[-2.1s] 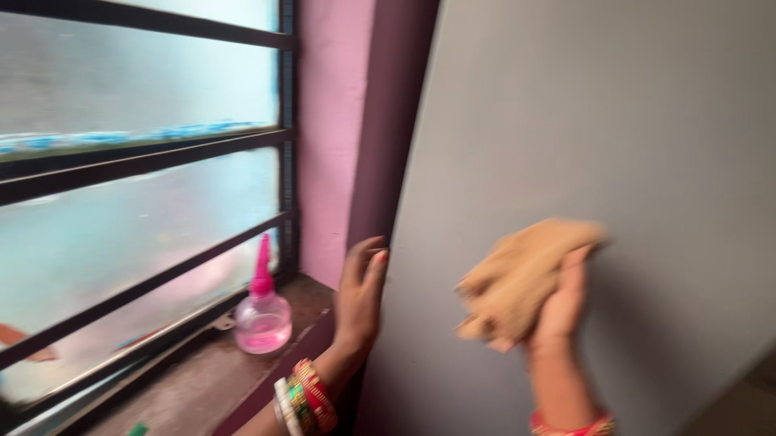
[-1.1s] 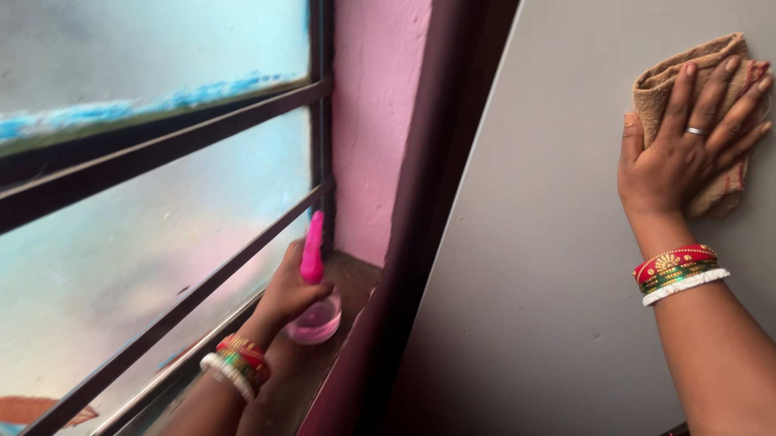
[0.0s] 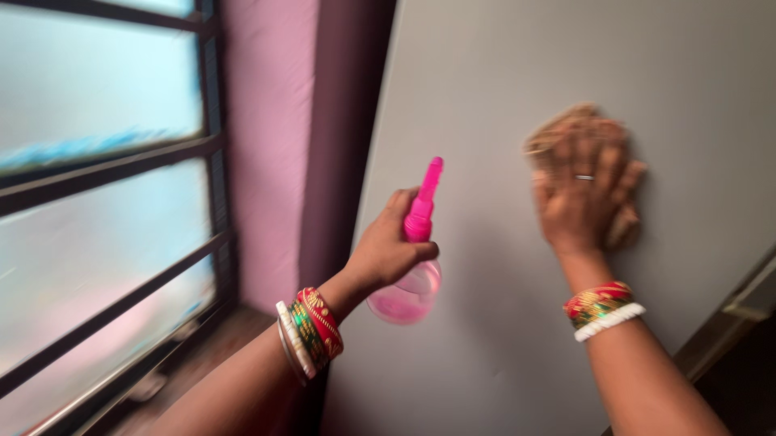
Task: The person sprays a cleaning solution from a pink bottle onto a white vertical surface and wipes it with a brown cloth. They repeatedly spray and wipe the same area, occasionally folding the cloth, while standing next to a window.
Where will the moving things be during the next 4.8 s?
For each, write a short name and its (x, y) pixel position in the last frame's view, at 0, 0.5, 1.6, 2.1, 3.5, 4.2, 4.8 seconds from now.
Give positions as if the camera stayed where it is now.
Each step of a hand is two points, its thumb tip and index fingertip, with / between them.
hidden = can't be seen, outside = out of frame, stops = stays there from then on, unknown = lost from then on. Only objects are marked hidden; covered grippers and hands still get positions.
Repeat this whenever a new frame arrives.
pink spray bottle: (411, 263) (504, 176) (530, 159) (530, 173) (475, 143) (368, 137) (471, 163)
brown cloth: (587, 177) (573, 181) (721, 50) (612, 192) (552, 95) (497, 47) (597, 99)
left hand: (434, 249)/(422, 189) (525, 162)/(514, 114) (549, 150)/(544, 100) (548, 166)/(545, 118) (498, 136)/(493, 95) (403, 129)/(397, 84) (498, 158)/(498, 114)
right hand: (535, 169)/(564, 125) (525, 174)/(545, 133) (668, 38)/outside (570, 174)/(603, 138) (494, 96)/(510, 47) (444, 41)/outside (545, 94)/(568, 46)

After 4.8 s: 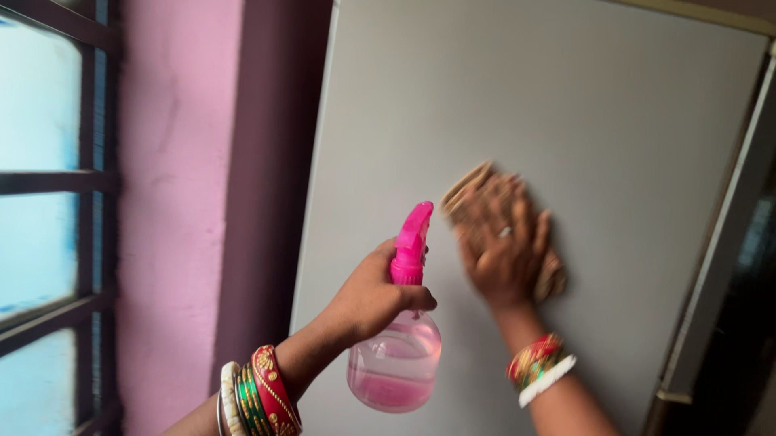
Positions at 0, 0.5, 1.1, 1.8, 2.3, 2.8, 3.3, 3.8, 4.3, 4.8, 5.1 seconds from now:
pink spray bottle: (401, 322) (421, 333) (435, 341) (433, 338) (440, 333) (426, 290) (351, 266) (302, 283) (354, 289) (429, 317) (420, 328)
brown cloth: (504, 233) (528, 312) (601, 207) (500, 241) (610, 298) (589, 202) (461, 239) (460, 150) (436, 266) (623, 180) (628, 264)
left hand: (428, 304)/(421, 254) (450, 317)/(439, 269) (465, 323)/(448, 272) (465, 320)/(450, 274) (468, 316)/(454, 268) (457, 272)/(441, 229) (379, 242)/(372, 202) (331, 263)/(325, 219) (383, 271)/(384, 226) (458, 303)/(452, 253) (450, 311)/(443, 262)
right hand: (460, 229)/(470, 190) (488, 296)/(511, 264) (551, 186)/(574, 153) (452, 238)/(460, 202) (572, 273)/(606, 246) (553, 161)/(584, 134) (414, 234)/(419, 195) (412, 137)/(428, 97) (382, 267)/(385, 229) (580, 157)/(609, 124) (588, 238)/(622, 208)

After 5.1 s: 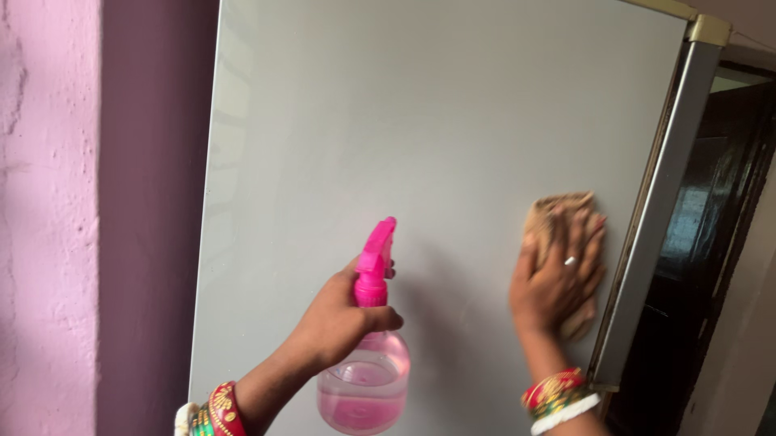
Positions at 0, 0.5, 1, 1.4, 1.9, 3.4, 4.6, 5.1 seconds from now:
pink spray bottle: (366, 340) (343, 347) (334, 371) (318, 384) (269, 403) outside outside outside
brown cloth: (565, 262) (419, 239) (535, 293) (411, 305) (503, 292) (519, 379) (533, 354) outside
left hand: (395, 322)/(389, 269) (372, 326)/(365, 278) (364, 351)/(357, 296) (351, 362)/(341, 316) (305, 382)/(303, 333) (344, 417)/(334, 355) outside/(343, 392) outside
right hand: (529, 238)/(559, 208) (375, 237)/(378, 199) (501, 272)/(526, 242) (368, 300)/(383, 263) (473, 273)/(500, 247) (488, 359)/(522, 335) (495, 328)/(527, 301) outside

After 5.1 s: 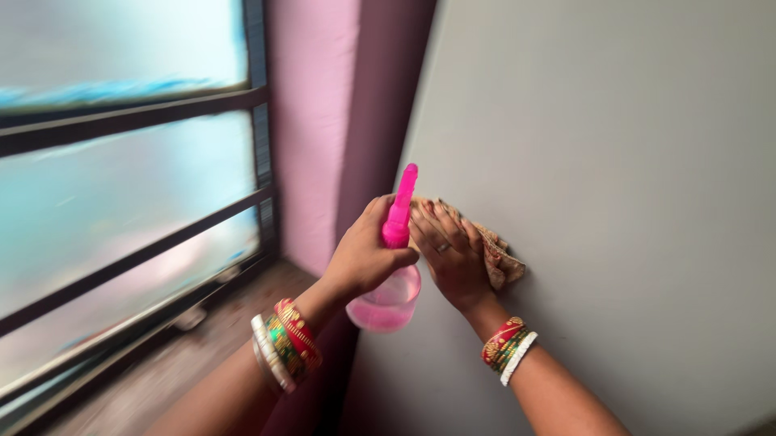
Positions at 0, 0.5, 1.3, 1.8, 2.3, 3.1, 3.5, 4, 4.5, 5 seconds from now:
pink spray bottle: (389, 269) (209, 300) (323, 223) stops
brown cloth: (473, 245) (281, 272) (408, 208) (617, 151) (588, 120) outside (666, 33) outside (667, 39) outside
left hand: (413, 255)/(402, 199) (250, 288)/(230, 241) (356, 267)/(324, 233) (645, 186)/(608, 99) (616, 151)/(604, 70) outside (711, 52)/outside outside (706, 45)/outside outside
right hand: (424, 241)/(413, 217) (279, 265)/(267, 237) (399, 217)/(400, 177) (642, 172)/(693, 79) outside outside outside outside outside outside

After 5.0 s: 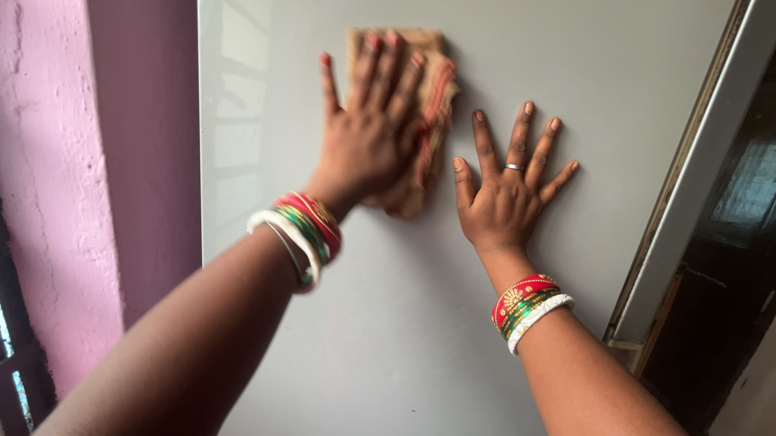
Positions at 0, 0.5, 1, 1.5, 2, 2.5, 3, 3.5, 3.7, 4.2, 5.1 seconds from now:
brown cloth: (400, 121) (347, 229) (343, 100) (348, 194) (328, 162) (382, 179) (301, 194) (369, 148) (297, 137) (356, 225) (337, 266)
left hand: (421, 122)/(414, 58) (376, 232)/(349, 183) (373, 100)/(343, 37) (393, 194)/(368, 143) (366, 163)/(349, 110) (410, 186)/(410, 133) (333, 193)/(307, 145) (393, 148)/(388, 94) (327, 135)/(312, 83) (388, 229)/(365, 176) (364, 268)/(351, 223)

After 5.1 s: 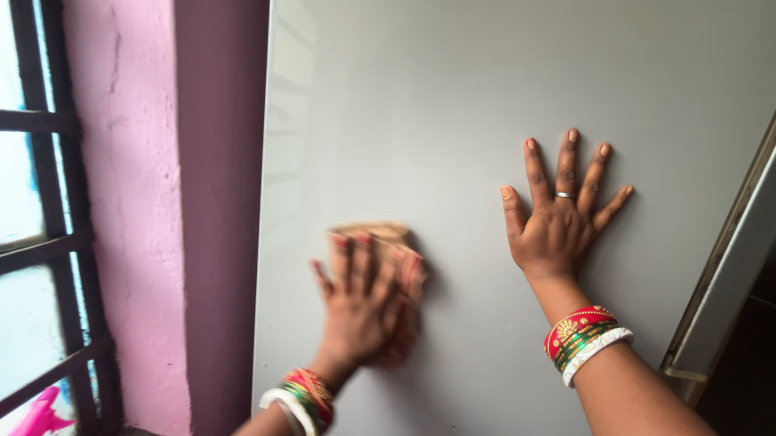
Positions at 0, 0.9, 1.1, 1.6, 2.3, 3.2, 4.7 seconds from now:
brown cloth: (377, 291) (358, 251) (427, 204) (484, 189) (459, 196) (466, 201) (584, 266)
left hand: (403, 293)/(392, 248) (393, 246)/(372, 198) (463, 206)/(448, 150) (431, 179)/(404, 114) (431, 185)/(402, 120) (415, 207)/(382, 143) (418, 210)/(382, 147)
right hand: (503, 188)/(528, 144) (505, 194)/(532, 149) (511, 195)/(533, 153) (453, 183)/(502, 125) (423, 198)/(440, 145) (428, 205)/(449, 146) (548, 248)/(603, 211)

